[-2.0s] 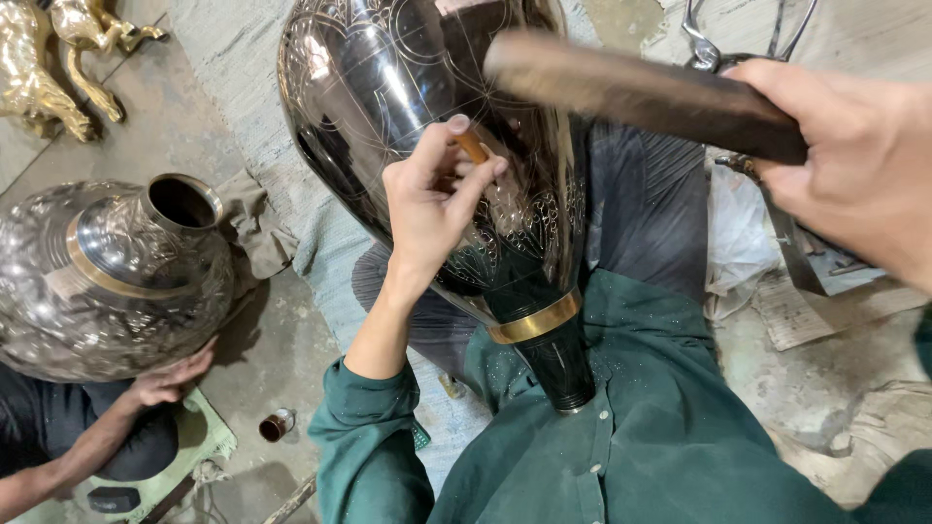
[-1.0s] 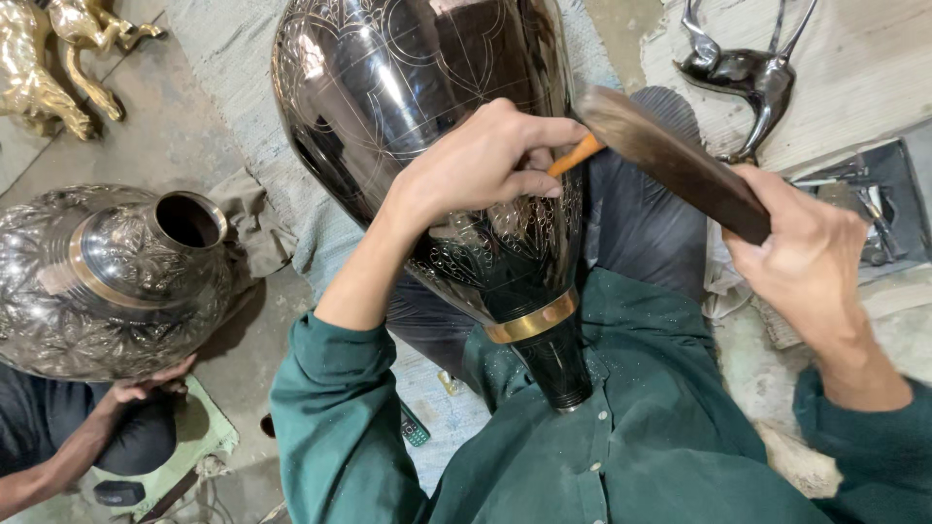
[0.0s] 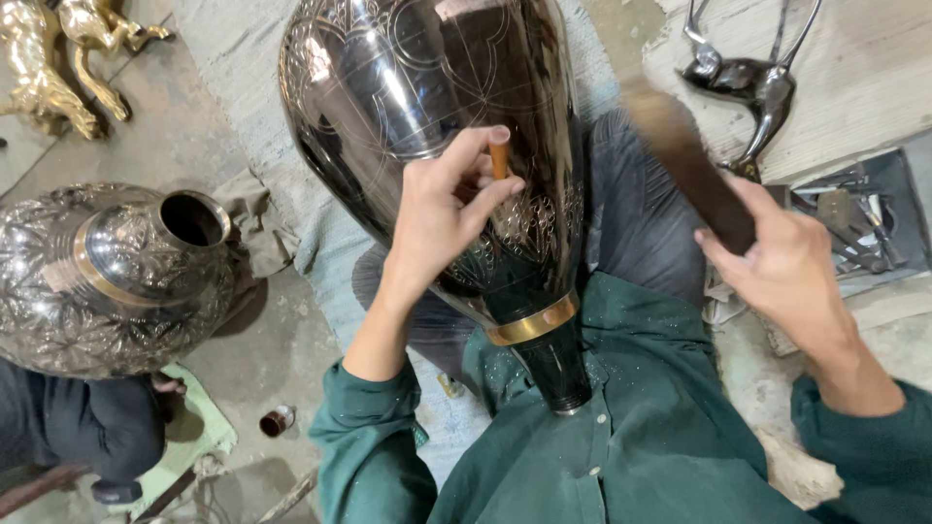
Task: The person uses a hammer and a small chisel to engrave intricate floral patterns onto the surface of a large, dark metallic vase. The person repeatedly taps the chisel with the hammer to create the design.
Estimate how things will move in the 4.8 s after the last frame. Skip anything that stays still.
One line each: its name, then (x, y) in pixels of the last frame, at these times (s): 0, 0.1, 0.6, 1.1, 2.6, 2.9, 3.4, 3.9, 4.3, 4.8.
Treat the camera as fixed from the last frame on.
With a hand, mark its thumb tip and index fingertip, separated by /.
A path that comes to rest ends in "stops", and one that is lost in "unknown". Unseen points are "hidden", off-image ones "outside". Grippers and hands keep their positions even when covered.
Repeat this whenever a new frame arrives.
small orange-handled chisel: (499, 160) (504, 158) (522, 161) hidden (554, 157) (570, 175) (539, 163) (520, 175) (529, 174) (541, 159)
flat wooden mallet stick: (699, 182) (660, 183) (674, 121) (592, 176) (651, 215) (725, 213) (749, 174) (685, 168) (685, 180) (694, 167)
left hand: (520, 180)/(507, 129) (525, 176)/(502, 132) (531, 183)/(526, 133) (494, 203)/(476, 193) (549, 190)/(584, 138) (551, 207)/(596, 164) (538, 196)/(556, 143) (532, 198)/(544, 161) (535, 202)/(551, 150) (546, 193)/(557, 135)
right hand: (702, 238)/(718, 181) (697, 228)/(694, 171) (746, 151)/(726, 87) (715, 142)/(672, 104) (665, 255)/(680, 220) (688, 238)/(724, 217) (736, 215)/(759, 152) (762, 183)/(737, 135) (758, 226)/(742, 164) (707, 205)/(721, 162)

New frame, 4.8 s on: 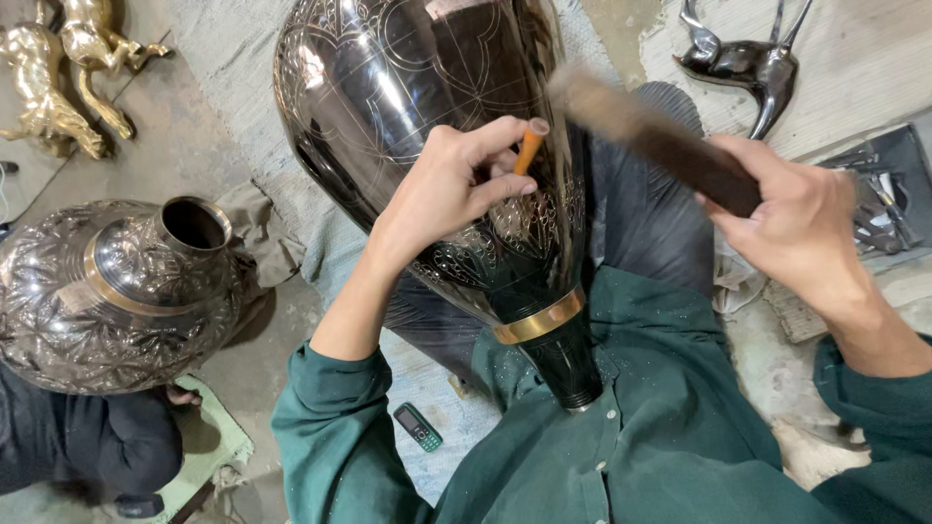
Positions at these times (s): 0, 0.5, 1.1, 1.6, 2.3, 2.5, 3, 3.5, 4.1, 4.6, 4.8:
small orange-handled chisel: (527, 153) (547, 159) (568, 195) (565, 188) (542, 166) (507, 168) (503, 175) (457, 201) (437, 229) (399, 227) (387, 227)
flat wooden mallet stick: (681, 153) (747, 165) (679, 233) (727, 222) (679, 226) (641, 219) (674, 143) (549, 135) (572, 113) (488, 208) (517, 196)
left hand: (535, 186)/(542, 128) (542, 198)/(552, 152) (546, 217)/(593, 184) (545, 215)/(580, 174) (537, 195)/(568, 141) (515, 202)/(523, 138) (509, 199)/(514, 149) (475, 198)/(455, 200) (462, 209)/(430, 218) (474, 224)/(448, 217) (480, 232)/(456, 222)
right hand: (698, 189)/(708, 146) (707, 222)/(738, 172) (677, 259)/(699, 237) (672, 263)/(694, 248) (669, 265)/(695, 232) (657, 258)/(667, 208) (725, 178)/(718, 109) (658, 135)/(599, 75) (657, 83)/(580, 56) (615, 149)/(522, 112) (630, 142)/(534, 103)

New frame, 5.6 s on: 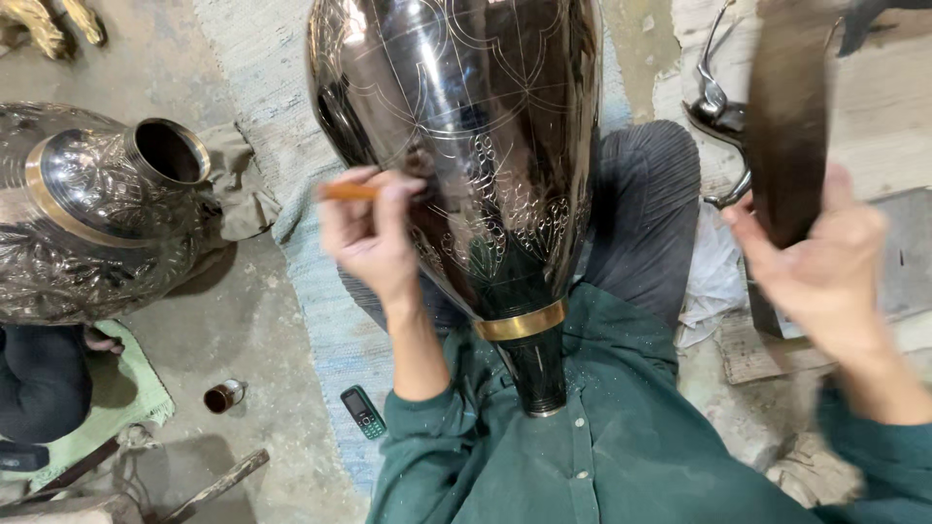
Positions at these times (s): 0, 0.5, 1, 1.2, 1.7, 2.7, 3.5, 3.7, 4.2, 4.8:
small orange-handled chisel: (354, 191) (360, 214) (343, 180) (344, 179) (371, 188) (371, 195) (391, 197) (432, 174) (353, 193) (363, 211)
flat wooden mallet stick: (788, 131) (612, 316) (617, 310) (617, 310) (617, 310) (617, 310) (627, 301) (692, 245) (690, 125) (686, 175)
left hand: (393, 178)/(381, 168) (372, 216)/(376, 210) (348, 172)/(361, 160) (351, 180)/(365, 166) (378, 178)/(387, 176) (380, 197)/(383, 194) (428, 202)/(405, 185) (463, 184)/(426, 147) (394, 190)/(363, 176) (403, 217)/(374, 197)
right hand: (732, 216)/(778, 180) (608, 292)/(629, 256) (638, 26)/(584, 24) (630, 30)/(575, 29) (584, 114)/(617, 39) (555, 258)/(621, 162) (611, 289)/(628, 243) (680, 245)/(675, 202) (675, 182)/(698, 151) (666, 212)/(680, 162)

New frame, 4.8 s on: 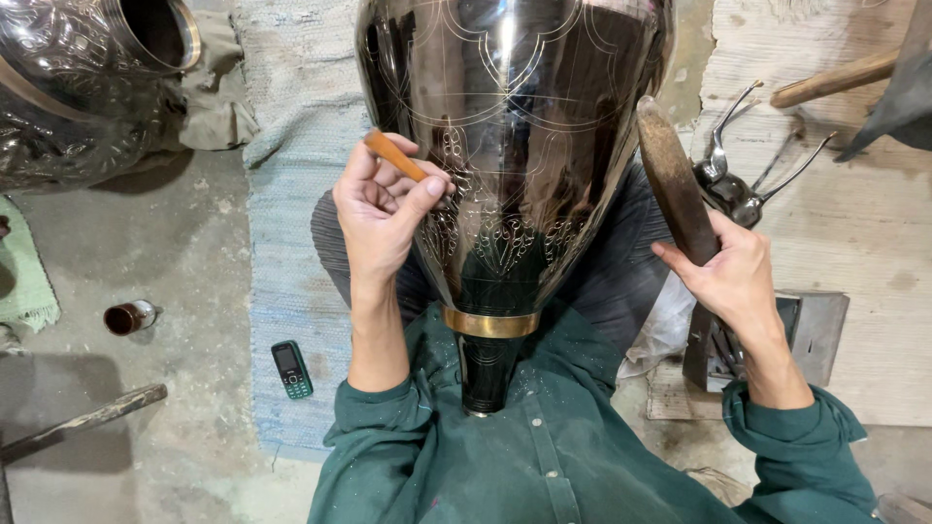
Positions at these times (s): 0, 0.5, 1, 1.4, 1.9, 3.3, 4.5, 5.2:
small orange-handled chisel: (398, 159) (480, 144) (487, 140) (492, 145) (502, 155) (533, 164) (452, 182) (524, 169)
flat wooden mallet stick: (687, 218) (683, 179) (672, 136) (668, 78) (662, 112) (690, 163) (533, 83) (673, 163)
left hand: (438, 178)/(413, 147) (510, 163)/(492, 119) (511, 161)/(492, 110) (511, 162)/(497, 111) (517, 169)/(503, 128) (526, 190)/(548, 137) (483, 182)/(438, 158) (526, 192)/(538, 131)
right hand: (660, 246)/(683, 206) (666, 219)/(694, 192) (709, 161)/(712, 105) (719, 116)/(709, 54) (754, 126)/(708, 67) (730, 166)/(724, 133) (634, 82)/(596, 41) (732, 176)/(729, 130)

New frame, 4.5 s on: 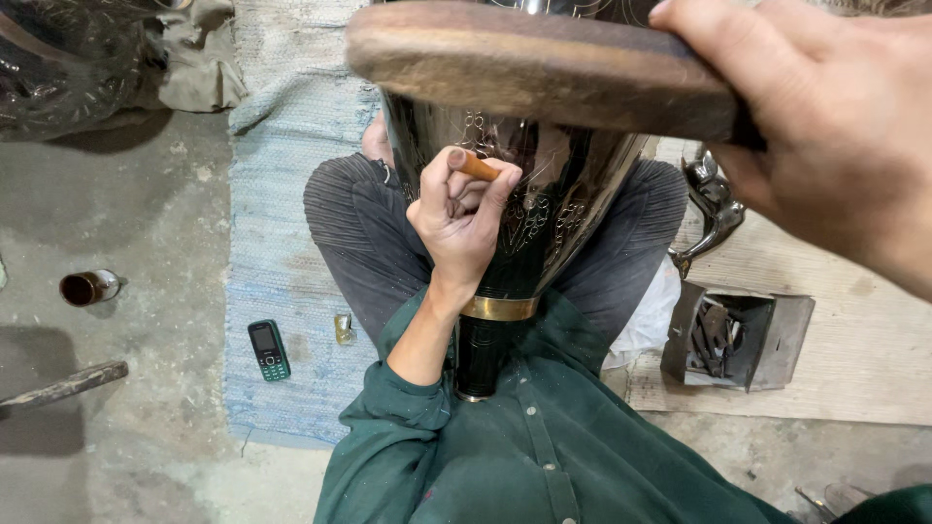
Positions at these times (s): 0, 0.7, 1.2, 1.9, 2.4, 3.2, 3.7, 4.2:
small orange-handled chisel: (478, 169) (558, 162) (554, 148) (486, 151) (489, 145) (494, 137) (513, 133) hidden
flat wooden mallet stick: (604, 73) (709, 167) (715, 217) (684, 108) (594, 123) (685, 85) (650, 84) (660, 108)
left hand: (508, 172)/(466, 143) (554, 185)/(579, 124) (553, 160)/(571, 124) (515, 155)/(487, 131) (510, 163)/(486, 152) (521, 138)/(496, 124) (540, 141)/(522, 117) (531, 147)/(508, 136)
right hand: (699, 82)/(670, 36) (761, 185)/(769, 139) (717, 228)/(734, 185) (749, 147)/(713, 69) (721, 117)/(637, 54) (761, 72)/(706, 23) (760, 92)/(709, 36) (753, 86)/(696, 38)

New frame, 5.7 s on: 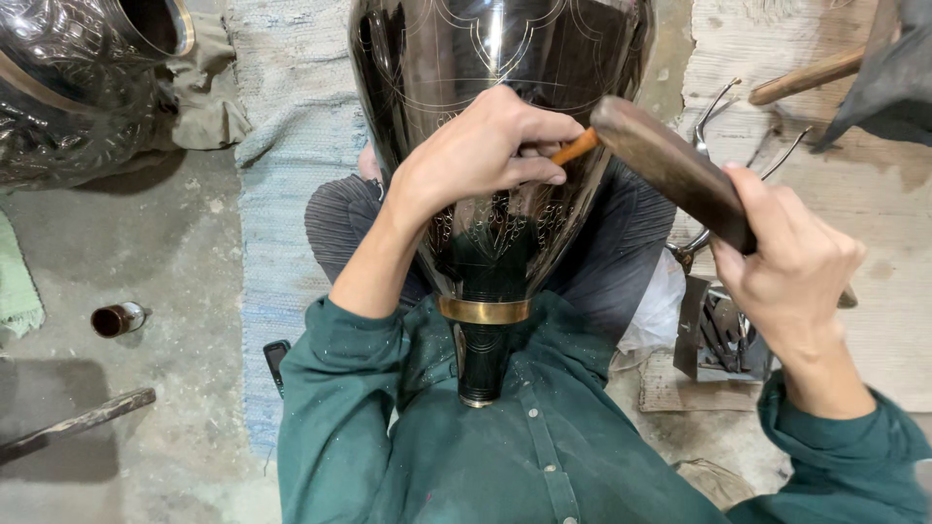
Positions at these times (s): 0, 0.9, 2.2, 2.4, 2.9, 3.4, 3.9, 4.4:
small orange-handled chisel: (574, 150) (518, 144) (481, 156) (475, 158) (522, 145) (540, 154) (567, 182) (563, 167)
flat wooden mallet stick: (699, 189) (687, 164) (531, 160) (580, 114) (683, 145) (702, 178) (663, 219) (673, 221)
left hand: (570, 175)/(581, 136) (519, 173)/(533, 113) (484, 181)/(469, 170) (498, 173)/(484, 159) (526, 168)/(529, 113) (536, 183)/(552, 129) (552, 199)/(591, 165) (552, 183)/(582, 146)
right hand: (705, 212)/(733, 166) (701, 212)/(715, 151) (654, 129)/(577, 97) (700, 132)/(636, 67) (721, 190)/(712, 120) (714, 208)/(731, 156) (673, 238)/(710, 203) (673, 241)/(699, 199)

